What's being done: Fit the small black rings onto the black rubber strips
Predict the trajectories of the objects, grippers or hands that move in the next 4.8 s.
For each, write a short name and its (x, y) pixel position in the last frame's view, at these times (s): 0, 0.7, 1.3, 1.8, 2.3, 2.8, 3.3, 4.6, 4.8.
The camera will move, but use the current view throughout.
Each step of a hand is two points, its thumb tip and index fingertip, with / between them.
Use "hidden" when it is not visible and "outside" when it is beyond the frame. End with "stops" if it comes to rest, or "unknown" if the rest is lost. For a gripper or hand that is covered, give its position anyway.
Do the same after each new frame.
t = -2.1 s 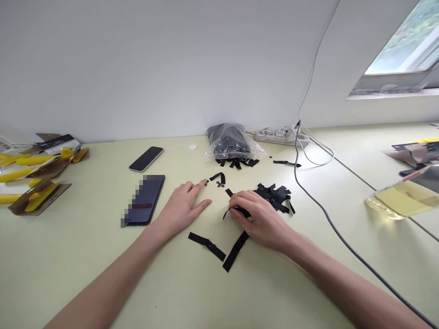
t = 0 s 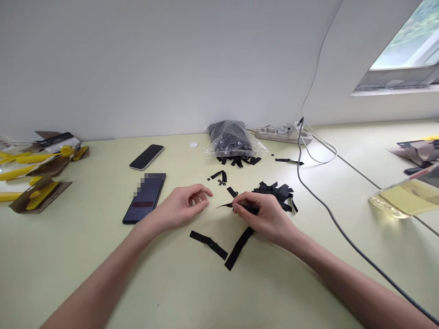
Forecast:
black rubber strip: (234, 206) (235, 203) (234, 208) (234, 211) (265, 191) hidden hidden hidden hidden
black rubber strip: (210, 242) (210, 242) (210, 242) (210, 242) (210, 242) (213, 236) (217, 224) (229, 213) (227, 208)
left hand: (210, 202)/(212, 200) (217, 222)/(216, 229) (229, 207)/(226, 207) (230, 209)/(226, 214) (223, 241)/(217, 236) (218, 242)/(215, 242) (217, 227)/(219, 229) (223, 213)/(227, 215) (223, 209)/(226, 207)
right hand: (236, 205)/(233, 211) (235, 203)/(232, 206) (231, 208)/(230, 212) (232, 209)/(232, 217) (263, 191)/(271, 198) (242, 202)/(240, 198) (228, 229)/(225, 233) (223, 214)/(222, 216) (230, 208)/(223, 210)

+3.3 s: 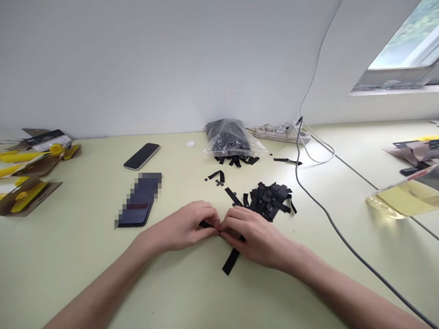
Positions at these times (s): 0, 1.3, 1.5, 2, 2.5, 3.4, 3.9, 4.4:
black rubber strip: (215, 228) (228, 218) (226, 213) (231, 205) (234, 205) (234, 206) stops
left hand: (215, 230)/(216, 232) (221, 215)/(225, 217) (221, 211)/(224, 210) (220, 212)/(226, 209) (219, 205)/(219, 180) (213, 206)/(224, 200) (208, 203)/(209, 208) (207, 206)/(208, 211)
right hand: (226, 232)/(223, 235) (221, 217)/(220, 218) (229, 211)/(221, 212) (231, 210)/(223, 213) (230, 209)/(225, 212) (232, 209)/(228, 214) stops

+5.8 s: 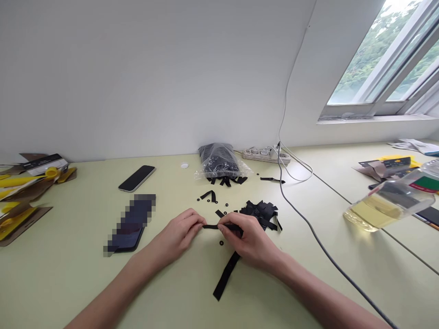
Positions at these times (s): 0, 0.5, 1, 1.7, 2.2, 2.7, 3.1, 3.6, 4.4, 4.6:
black rubber strip: (221, 227) (224, 222) (231, 208) (218, 237) (221, 226) (219, 226) (219, 225) (221, 224) (223, 219) (228, 213)
small black ring: hidden (221, 226) (225, 225) (213, 223) hidden hidden hidden hidden hidden (212, 223)
left hand: (200, 223)/(207, 228) (209, 231)/(214, 230) (215, 237)/(227, 229) (211, 223)/(214, 226) (218, 235)/(222, 223) (215, 226)/(220, 226) (214, 225)/(218, 225) (213, 230)/(222, 221) (217, 230)/(216, 230) (214, 225)/(212, 225)
right hand: (224, 227)/(220, 232) (224, 221)/(222, 226) (232, 207)/(232, 214) (218, 237)/(217, 243) (220, 227)/(220, 230) (218, 226)/(217, 232) (218, 226)/(216, 230) (220, 224)/(219, 228) (222, 216)/(225, 221) (231, 207)/(233, 212)

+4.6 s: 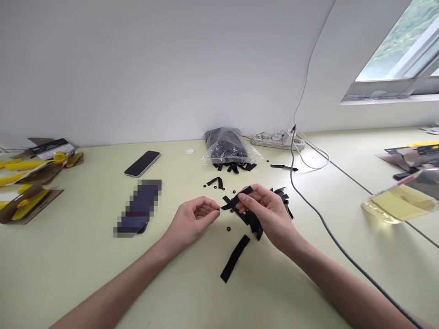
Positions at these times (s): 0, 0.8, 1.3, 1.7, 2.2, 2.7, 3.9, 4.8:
black rubber strip: (236, 199) (230, 213) (232, 217) (231, 217) (227, 216) (226, 215) (230, 206) (227, 217)
left hand: (221, 211)/(219, 211) (220, 210)/(220, 209) (221, 211)/(221, 210) (222, 212)/(226, 212) (222, 219)/(230, 214) (226, 215)/(230, 214) (211, 214)/(213, 213) (220, 219)/(223, 221)
right hand: (240, 193)/(242, 198) (231, 211)/(230, 217) (234, 218)/(231, 220) (231, 215)/(222, 221) (227, 214)/(230, 217) (227, 212)/(227, 216) (231, 205)/(232, 210) (223, 218)/(221, 223)

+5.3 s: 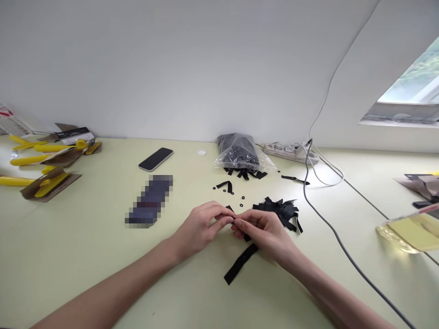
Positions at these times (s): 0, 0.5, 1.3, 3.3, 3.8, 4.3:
black rubber strip: (236, 218) (238, 220) (253, 201) (253, 203) (251, 201) (250, 210)
left hand: (230, 218)/(236, 217) (233, 218)/(236, 221) (232, 233)/(241, 229) unknown
right hand: (235, 218)/(232, 225) (238, 222)/(235, 227) (253, 200)/(253, 207) (256, 203)/(255, 210) (253, 203)/(254, 210) (251, 211)/(252, 218)

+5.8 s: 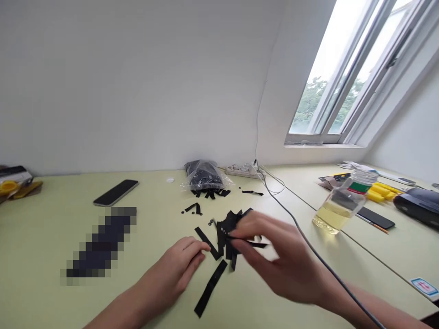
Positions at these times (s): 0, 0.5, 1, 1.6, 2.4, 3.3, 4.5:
black rubber strip: (237, 238) hidden hidden (225, 248) (245, 219) hidden hidden
left hand: (204, 255)/(214, 253) (205, 256)/(216, 251) (205, 257)/(216, 255) (206, 260)/(215, 261) (203, 250)/(209, 246) (197, 248)/(208, 241) (213, 255)/(215, 242)

